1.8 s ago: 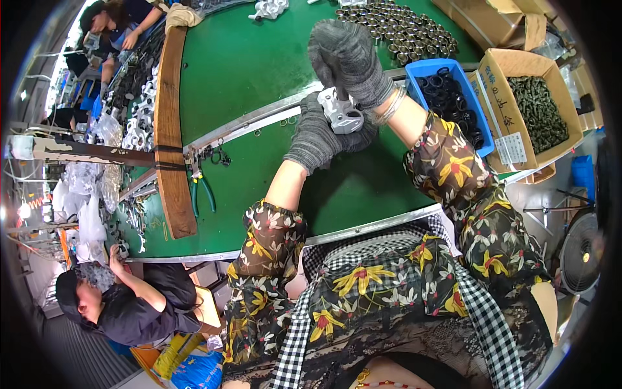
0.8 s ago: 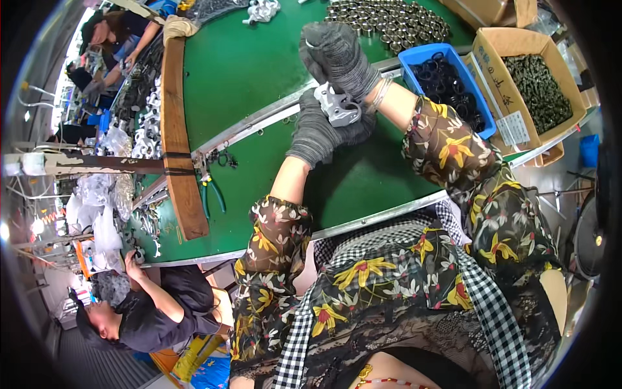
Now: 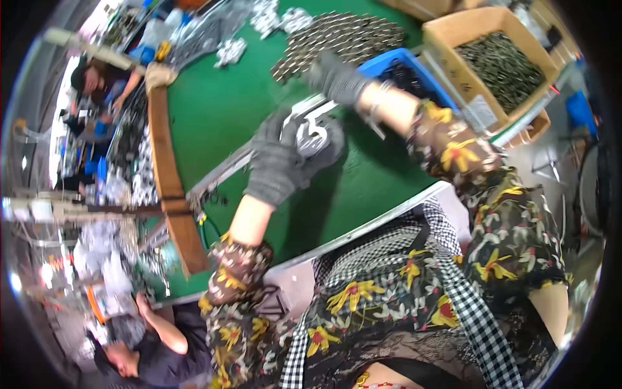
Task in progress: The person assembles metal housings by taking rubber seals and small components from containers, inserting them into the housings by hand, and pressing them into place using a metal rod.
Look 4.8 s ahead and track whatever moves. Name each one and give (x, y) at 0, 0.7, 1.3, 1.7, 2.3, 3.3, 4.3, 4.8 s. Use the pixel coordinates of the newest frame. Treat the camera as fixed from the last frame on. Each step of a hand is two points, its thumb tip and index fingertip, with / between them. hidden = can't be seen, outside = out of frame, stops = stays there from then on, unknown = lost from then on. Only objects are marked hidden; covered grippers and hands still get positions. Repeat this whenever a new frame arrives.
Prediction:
silver metal caliper housing: (310, 134) (290, 133) (285, 144) (285, 151) (280, 137) (266, 157) (263, 148) (248, 146)
left hand: (316, 156)/(300, 119) (311, 141)/(286, 130) (309, 150)/(281, 141) (307, 155)/(278, 145) (241, 123)/(267, 115) (267, 181)/(246, 155) (266, 164)/(245, 140) (259, 152)/(248, 147)
right hand: (315, 84)/(310, 76) (516, 30)/(515, 28) (509, 38)/(509, 37) (497, 35)/(495, 32) (408, 98)/(404, 73) (284, 148)/(277, 133) (275, 134)/(287, 126) (283, 146)/(283, 140)

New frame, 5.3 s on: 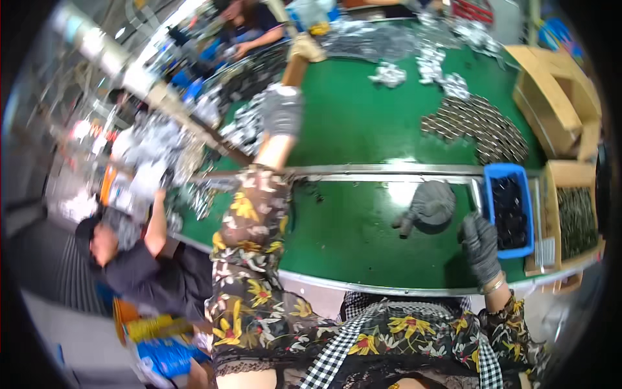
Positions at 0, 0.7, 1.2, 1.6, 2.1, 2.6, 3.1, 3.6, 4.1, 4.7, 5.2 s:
silver metal caliper housing: (388, 75) (388, 75) (376, 116) (413, 144) (453, 212) (427, 220) (461, 202) (421, 219) (422, 225) (427, 226) (447, 218)
left hand: (288, 97)/(287, 100) (359, 67)/(347, 54) (356, 117)/(353, 112) (407, 152)/(411, 139) (434, 199)/(450, 189) (429, 221)/(433, 212) (441, 225)/(440, 201) (413, 211)/(419, 202) (421, 213)/(426, 210) (427, 218)/(431, 210) (447, 210)/(450, 198)
right hand: (464, 222)/(462, 229) (444, 285)/(449, 289) (434, 286)/(441, 287) (462, 257)/(464, 254) (459, 230)/(466, 206) (466, 225)/(466, 212) (472, 211)/(464, 209) (519, 190)/(519, 186) (508, 190)/(507, 185) (506, 209)/(504, 203) (526, 201)/(525, 199)

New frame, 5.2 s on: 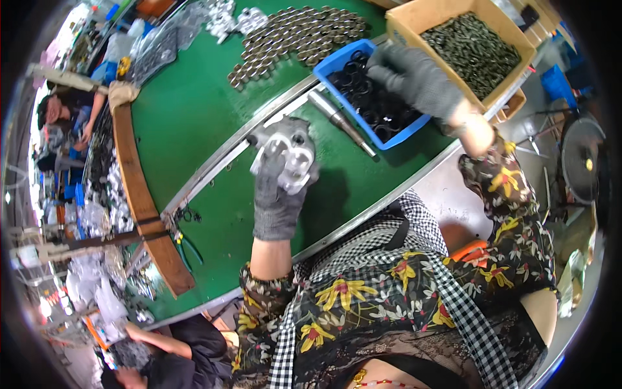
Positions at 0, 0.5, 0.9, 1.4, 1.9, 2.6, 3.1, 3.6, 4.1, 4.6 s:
silver metal caliper housing: (287, 158) (265, 128) (271, 140) (260, 131) (275, 128) (268, 144) (271, 168) (271, 155) (240, 150) (237, 144)
black rubber seal ring: hidden (268, 126) hidden hidden hidden hidden (271, 153) (263, 142) (238, 140) (241, 138)
black rubber seal ring: hidden hidden hidden hidden hidden hidden hidden (367, 77) (257, 145) (256, 152)
left hand: (276, 153)/(285, 132) (256, 117)/(259, 99) (280, 134)/(278, 131) (259, 126)/(256, 119) (281, 127)/(265, 123) (280, 144)/(247, 130) (233, 161)/(265, 137) (244, 146)/(264, 133) (247, 158)/(243, 133) (258, 133)/(238, 115)
right hand: (374, 72)/(374, 70) (280, 137)/(279, 122) (284, 145)/(276, 138) (261, 131)/(268, 123) (287, 128)/(281, 112) (266, 148)/(261, 126) (352, 93)/(343, 84) (361, 78)/(360, 73) (273, 145)/(275, 133) (269, 164)/(275, 150)

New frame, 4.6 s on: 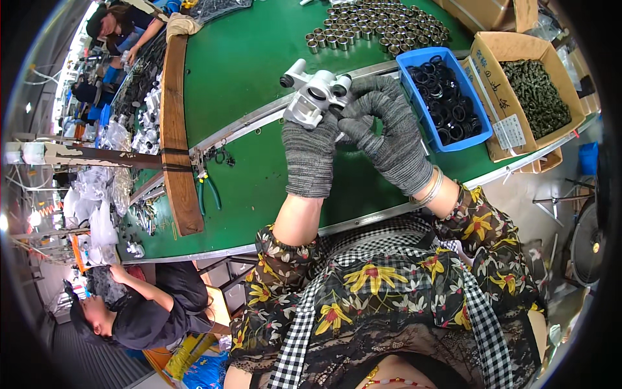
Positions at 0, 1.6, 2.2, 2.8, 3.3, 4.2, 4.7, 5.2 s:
silver metal caliper housing: (315, 96) (317, 92) (343, 117) (361, 139) (340, 109) (332, 103) stops
shiny metal piston cup: hidden hidden hidden hidden (330, 33) (331, 89) stops
left hand: (337, 94)/(320, 71) (330, 96)/(325, 81) (369, 129)/(337, 107) (383, 165)/(331, 116) (367, 112)/(337, 90) (354, 127)/(326, 87) stops
right hand: (345, 126)/(356, 114) (349, 112)/(362, 99) (359, 120)/(358, 98) (372, 136)/(363, 123) (340, 33)/(333, 32) (360, 105)/(345, 96) (362, 92)/(351, 98) (366, 92)/(352, 102)

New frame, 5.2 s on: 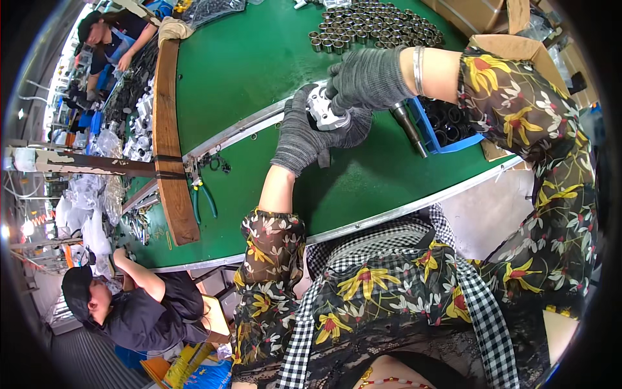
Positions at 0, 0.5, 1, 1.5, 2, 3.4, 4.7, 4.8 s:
stepped metal pressing rod: (408, 127) (391, 88) (372, 54) (326, 87) (313, 94) (322, 66) (312, 72) (323, 65)
left hand: (349, 134)/(320, 88) (348, 128)/(318, 90) (350, 122)/(326, 91) (351, 118)/(325, 85) (343, 125)/(315, 86) (308, 90)/(337, 85) (313, 89)/(331, 87) (304, 88)/(326, 87)
right hand: (361, 97)/(347, 107) (371, 89)/(370, 85) outside (309, 52)/(311, 76) (299, 84)/(297, 74) (304, 35)/(306, 51) (302, 47)/(300, 57) (314, 25)/(307, 42)

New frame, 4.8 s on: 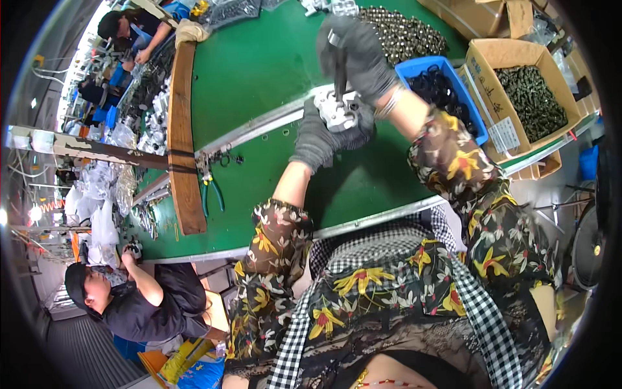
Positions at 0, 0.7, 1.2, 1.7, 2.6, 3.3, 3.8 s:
silver metal caliper housing: (337, 109) (341, 120) (330, 119) (324, 123) (327, 123) (334, 119) (346, 108)
stepped metal pressing rod: (339, 66) (405, 114) stops
left hand: (322, 89)/(343, 89) (338, 144)/(340, 109) (344, 136)/(318, 113) (341, 140)/(311, 111) (346, 139)/(316, 113) (344, 136)/(323, 108) (328, 86)/(334, 84)
right hand: (331, 28)/(325, 44) (449, 109)/(448, 91) (541, 96)/(538, 91) (543, 92)/(539, 85) (527, 109)/(526, 99) (535, 96)/(537, 93) (421, 92)/(395, 68)

